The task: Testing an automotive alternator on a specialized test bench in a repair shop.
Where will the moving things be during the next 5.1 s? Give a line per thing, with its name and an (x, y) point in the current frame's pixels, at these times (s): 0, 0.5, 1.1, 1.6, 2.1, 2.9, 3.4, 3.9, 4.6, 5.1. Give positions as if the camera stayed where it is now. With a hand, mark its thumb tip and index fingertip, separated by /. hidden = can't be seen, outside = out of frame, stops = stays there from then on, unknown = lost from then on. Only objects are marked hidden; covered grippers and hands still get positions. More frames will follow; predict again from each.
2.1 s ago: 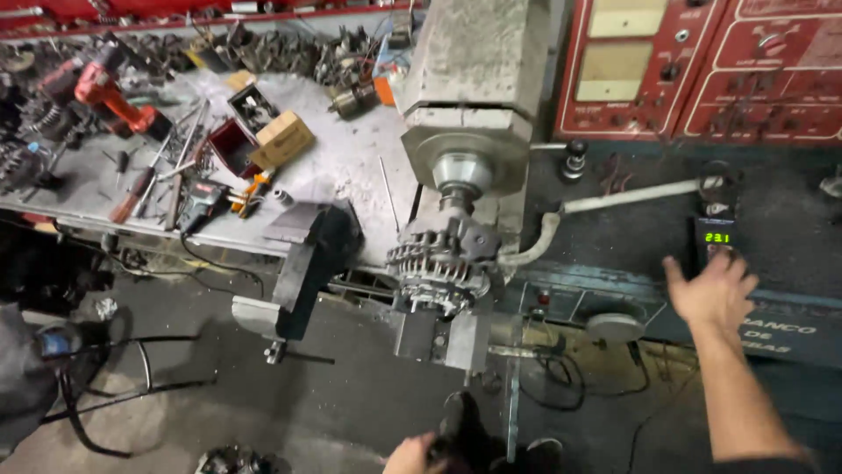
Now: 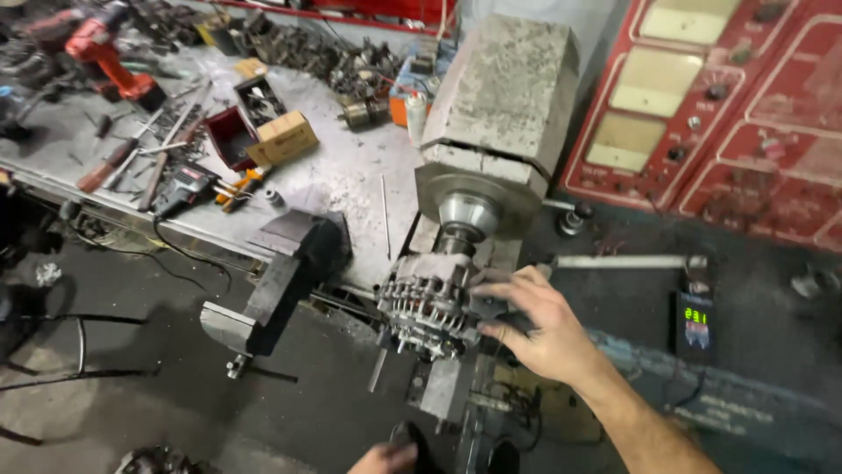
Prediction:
left hand: (399, 450)/(393, 446) (412, 388)/(421, 383) (395, 403)/(406, 408) (387, 326)/(408, 321) (365, 447)/(395, 417) (406, 451)/(413, 424) (409, 360)/(415, 349) (406, 334)/(408, 333) (402, 332)/(404, 328) (393, 357)/(393, 347)
right hand: (482, 337)/(479, 294) (569, 370)/(572, 364) (523, 352)/(539, 351) (503, 342)/(512, 357) (500, 387)/(507, 379) (485, 426)/(492, 394) (526, 341)/(525, 355) (525, 353)/(525, 376) (516, 291)/(521, 279) (438, 288)/(456, 282)

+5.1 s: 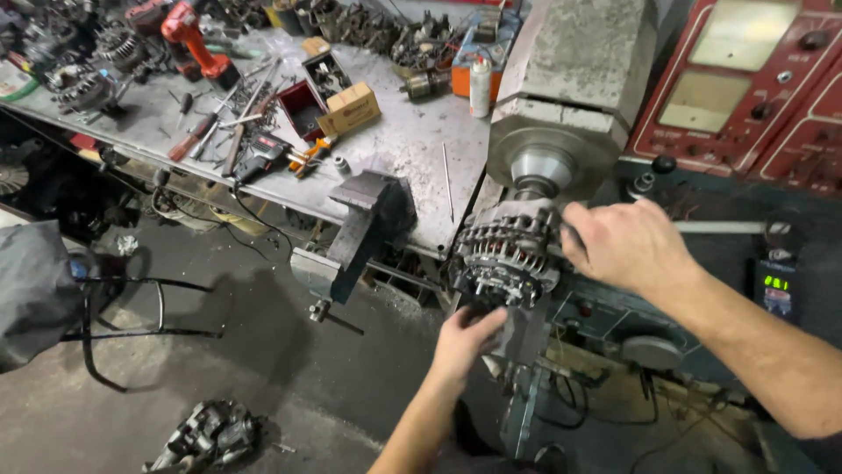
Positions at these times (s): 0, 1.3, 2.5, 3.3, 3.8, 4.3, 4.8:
metal crank handle: (496, 367) (460, 316) (512, 369) (491, 360) (520, 375) (486, 358) (488, 356)
left hand: (496, 311)/(490, 303) (462, 325)/(461, 313) (515, 366)/(500, 369) (485, 350)/(472, 357) (529, 369)/(530, 358) (499, 358)/(502, 352) (502, 355)/(492, 353)
right hand: (565, 232)/(584, 227) (597, 221)/(608, 216) (599, 229)/(610, 221) (588, 222)/(600, 218) (588, 219)/(603, 214) (582, 222)/(602, 216) (583, 224)/(605, 218)

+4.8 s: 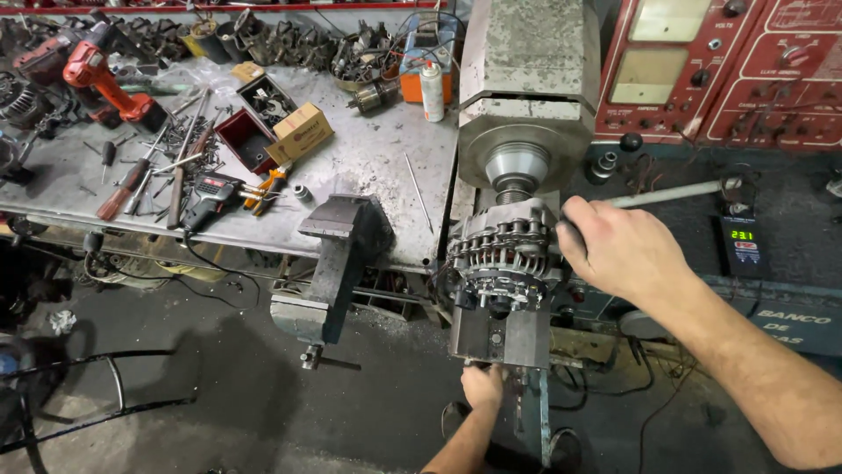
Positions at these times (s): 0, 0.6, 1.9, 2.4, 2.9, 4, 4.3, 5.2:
metal crank handle: (484, 367) (475, 370) (479, 375) (460, 364) (467, 366) hidden hidden (449, 361)
left hand: (498, 362)/(487, 363) (477, 361)/(466, 366) (489, 366)/(492, 366) (472, 362)/(470, 358) (481, 365)/(476, 360) (502, 285)/(498, 286) (496, 288)/(493, 290) (456, 360)/(443, 357)
right hand: (561, 232)/(580, 222) (559, 233)/(577, 225) (561, 260)/(576, 220) (568, 247)/(596, 217) (540, 240)/(582, 218) (563, 311)/(568, 316) (571, 313)/(572, 311) (548, 238)/(572, 229)

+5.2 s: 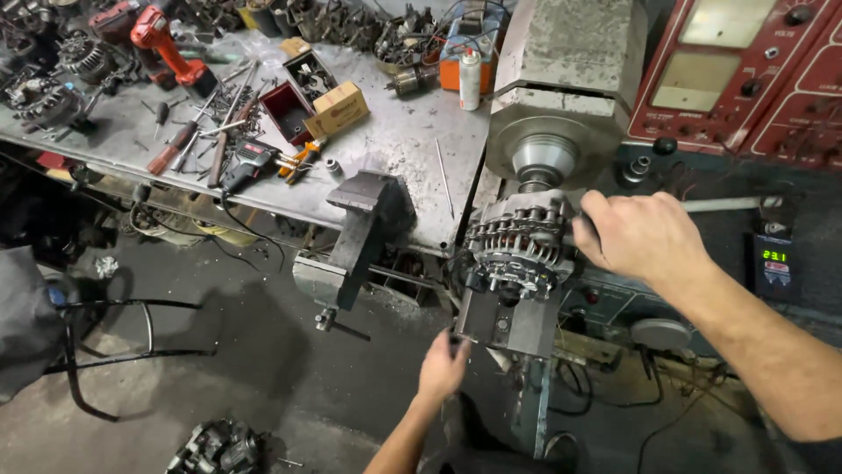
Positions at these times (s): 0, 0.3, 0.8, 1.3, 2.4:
metal crank handle: (459, 342) (450, 308) (498, 357) (497, 353) (506, 353)
left hand: (467, 342)/(454, 338) (469, 324)/(449, 309) (504, 357)/(489, 357) (501, 354)/(487, 356) (520, 358)/(500, 355)
right hand: (576, 225)/(602, 219) (585, 219)/(612, 216) (587, 215)/(613, 214) stops

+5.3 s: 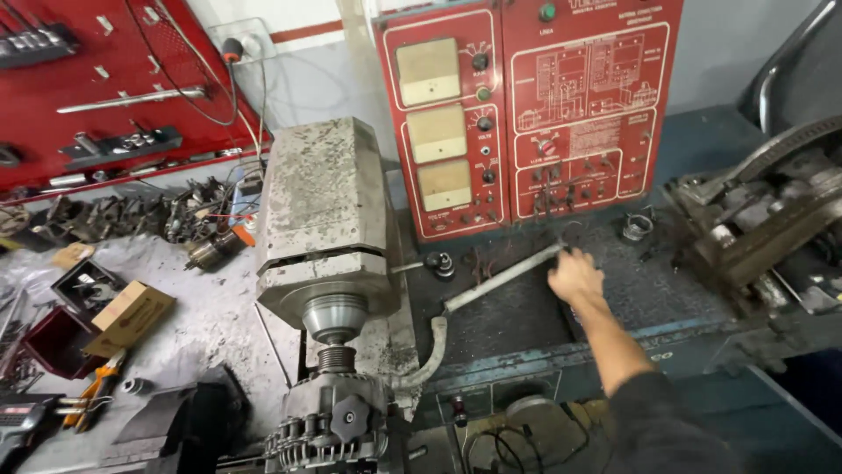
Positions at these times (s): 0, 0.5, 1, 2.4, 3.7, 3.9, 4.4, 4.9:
test connector with wire leads: (570, 245) (695, 415) outside outside outside outside outside outside
right hand: (553, 275)/(560, 262) (659, 417)/(685, 400) outside outside outside outside outside outside

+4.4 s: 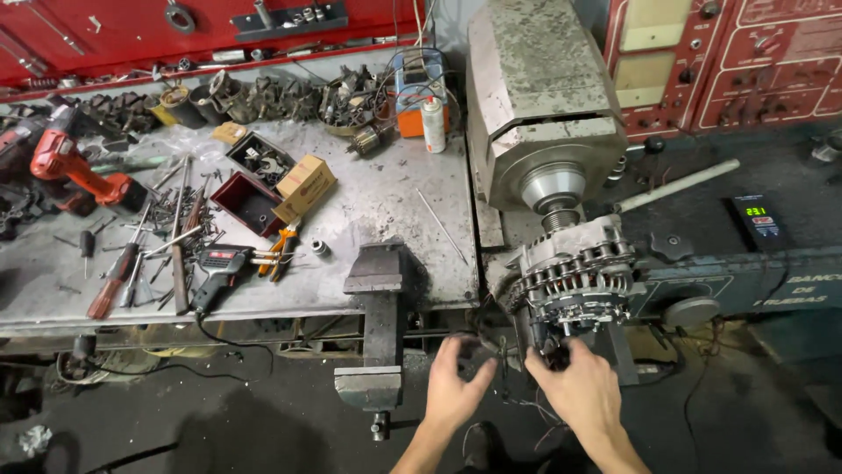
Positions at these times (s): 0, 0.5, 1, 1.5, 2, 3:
test connector with wire leads: (549, 354) (544, 356) (560, 353) (532, 339) (519, 349) (532, 329)
left hand: (493, 364)/(480, 343) (502, 359)/(502, 349) (536, 353)/(540, 336) (525, 345)/(505, 319) (515, 342)/(511, 343) (545, 339)/(522, 315)
right hand: (528, 353)/(561, 353) (537, 362)/(554, 340) (560, 360)/(569, 341) (549, 332)/(555, 331) (611, 315)/(616, 312) (557, 171)/(565, 189)

